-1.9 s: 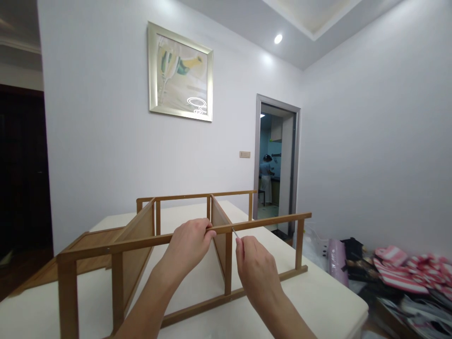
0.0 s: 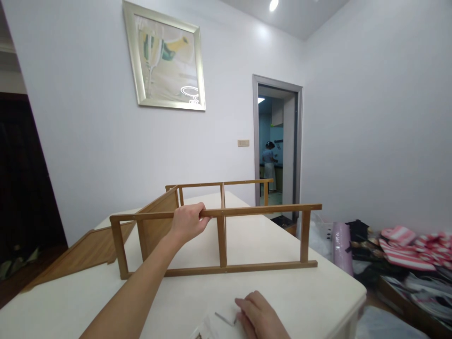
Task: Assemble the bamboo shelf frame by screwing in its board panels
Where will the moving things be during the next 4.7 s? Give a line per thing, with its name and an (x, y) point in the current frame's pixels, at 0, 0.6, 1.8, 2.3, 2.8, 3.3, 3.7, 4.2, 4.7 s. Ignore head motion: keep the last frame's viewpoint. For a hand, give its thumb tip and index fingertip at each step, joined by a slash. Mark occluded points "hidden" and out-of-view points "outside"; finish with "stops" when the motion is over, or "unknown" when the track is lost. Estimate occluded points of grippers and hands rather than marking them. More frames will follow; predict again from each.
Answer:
bamboo shelf frame: (222, 226) (222, 225) (199, 206) (191, 210) (190, 210) (194, 210) (200, 209) (196, 214) (183, 217)
left hand: (208, 214)/(201, 217) (209, 271)/(213, 265) (214, 279)/(216, 273) (182, 284)/(184, 287) (179, 291)/(183, 289) (172, 287)/(176, 288) (145, 274)/(151, 272) (122, 268)/(121, 263) (161, 275)/(173, 270)
right hand: (245, 306)/(236, 304) (298, 247)/(301, 241) (208, 257)/(208, 262) (201, 255)/(206, 265) (260, 219)/(269, 217) (255, 228)/(253, 229) (245, 245)/(245, 243) (212, 271)/(215, 268) (164, 292)/(171, 285)

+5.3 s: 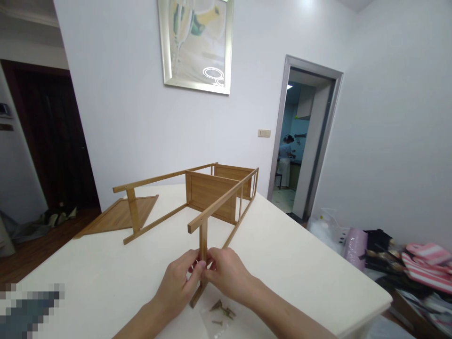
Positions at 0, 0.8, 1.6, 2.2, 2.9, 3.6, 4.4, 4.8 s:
bamboo shelf frame: (212, 197) (212, 197) (225, 200) (231, 205) (221, 213) stops
left hand: (202, 260)/(206, 263) (204, 263)/(207, 267) (191, 261)/(194, 266) (160, 238)/(147, 225) (203, 273)/(207, 273) (216, 290)/(219, 298) (215, 299)/(222, 304) (216, 299)/(223, 306)
right hand: (204, 272)/(203, 269) (238, 220)/(237, 219) (248, 228)/(249, 228) (248, 245)/(244, 244) (235, 265)/(232, 267) (253, 289)/(248, 286) (257, 292)/(251, 301) (253, 290)/(250, 301)

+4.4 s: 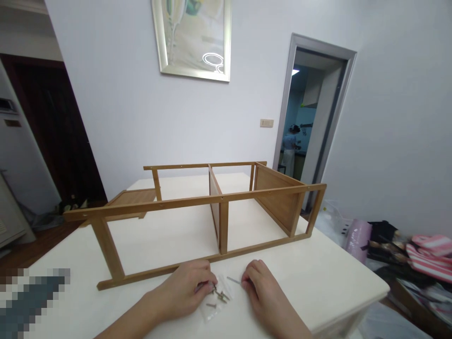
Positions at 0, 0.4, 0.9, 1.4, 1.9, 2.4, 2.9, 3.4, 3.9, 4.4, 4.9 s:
metal hex key: (235, 281) (234, 277) (234, 276) (235, 275) (244, 269) (244, 269) hidden hidden hidden (263, 263) (263, 263)
brass-colored screw: (214, 285) (214, 290) (212, 278) hidden hidden hidden (222, 258) (220, 237) (218, 216) (217, 195) (219, 195)
left hand: (209, 284)/(216, 289) (210, 284)/(217, 290) (207, 274)/(214, 278) (207, 260)/(213, 263) (207, 261)/(211, 266) (209, 264)/(210, 268) (218, 259)/(221, 259) (222, 246)/(230, 243) (217, 202)/(215, 193) (213, 200)/(214, 190) (212, 196)/(221, 190)
right hand: (250, 279)/(244, 287) (247, 277)/(244, 286) (245, 275)/(243, 283) (246, 279)/(243, 285) (250, 276)/(244, 282) (248, 277)/(245, 281) (230, 261)/(225, 263) (238, 260)/(231, 263) (243, 259)/(236, 261) (248, 256)/(241, 257) (248, 256)/(241, 258)

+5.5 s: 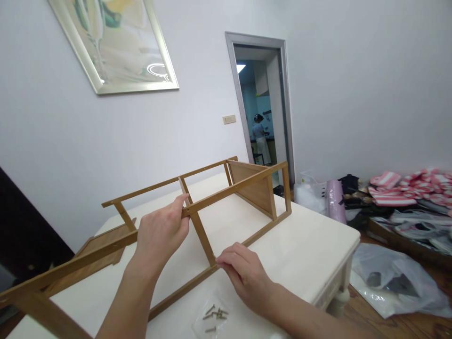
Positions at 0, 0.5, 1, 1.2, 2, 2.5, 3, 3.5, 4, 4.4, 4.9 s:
brass-colored screw: (188, 210) (186, 205) (190, 205) (191, 208) (194, 206) (195, 206) (194, 207) (196, 205) hidden hidden hidden
left hand: (179, 213)/(186, 198) (179, 206)/(183, 199) (180, 209)/(187, 201) (183, 208)/(188, 201) (187, 208)/(192, 201) (188, 207)/(192, 201) (187, 209)/(193, 202) (187, 208)/(193, 202) (188, 209)/(194, 202) (187, 208)/(194, 205) (188, 208)/(193, 206)
right hand: (224, 260)/(218, 264) (197, 211)/(190, 212) (198, 206)/(192, 206) (199, 210)/(194, 210) (200, 208)/(196, 208) (200, 207)/(199, 206) (199, 209)/(197, 210) (200, 205)/(200, 207) (199, 207)/(198, 211) (197, 207)/(194, 206) (198, 209)/(193, 208)

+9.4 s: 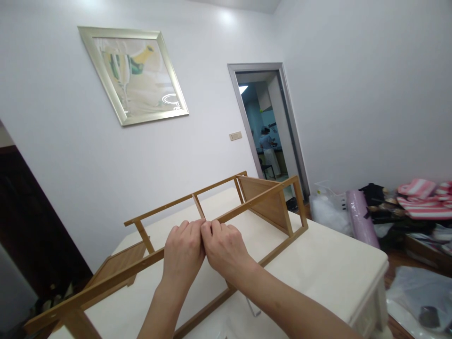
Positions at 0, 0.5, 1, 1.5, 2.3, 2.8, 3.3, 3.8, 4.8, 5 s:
bamboo shelf frame: (206, 232) (208, 234) (208, 235) (208, 235) (209, 237) (209, 236) (209, 236) (206, 233) (191, 223) (189, 222)
brass-colored screw: hidden hidden hidden hidden outside outside (233, 323) (240, 301) (236, 295) (237, 295)
left hand: (199, 230)/(206, 229) (203, 278)/(216, 265) (211, 304)/(217, 299) (211, 303)/(216, 303) (212, 303)/(216, 305) (215, 301)/(218, 303) (218, 298)/(221, 301) (215, 296)/(217, 301) (195, 288)/(190, 276) (193, 286)/(186, 277)
right hand: (210, 235)/(206, 231) (211, 247)/(219, 253) (225, 310)/(233, 318) (241, 329)/(236, 332) outside outside (241, 323)/(225, 319) (247, 303)/(243, 307) (247, 300)/(238, 303) (248, 301)/(239, 304)

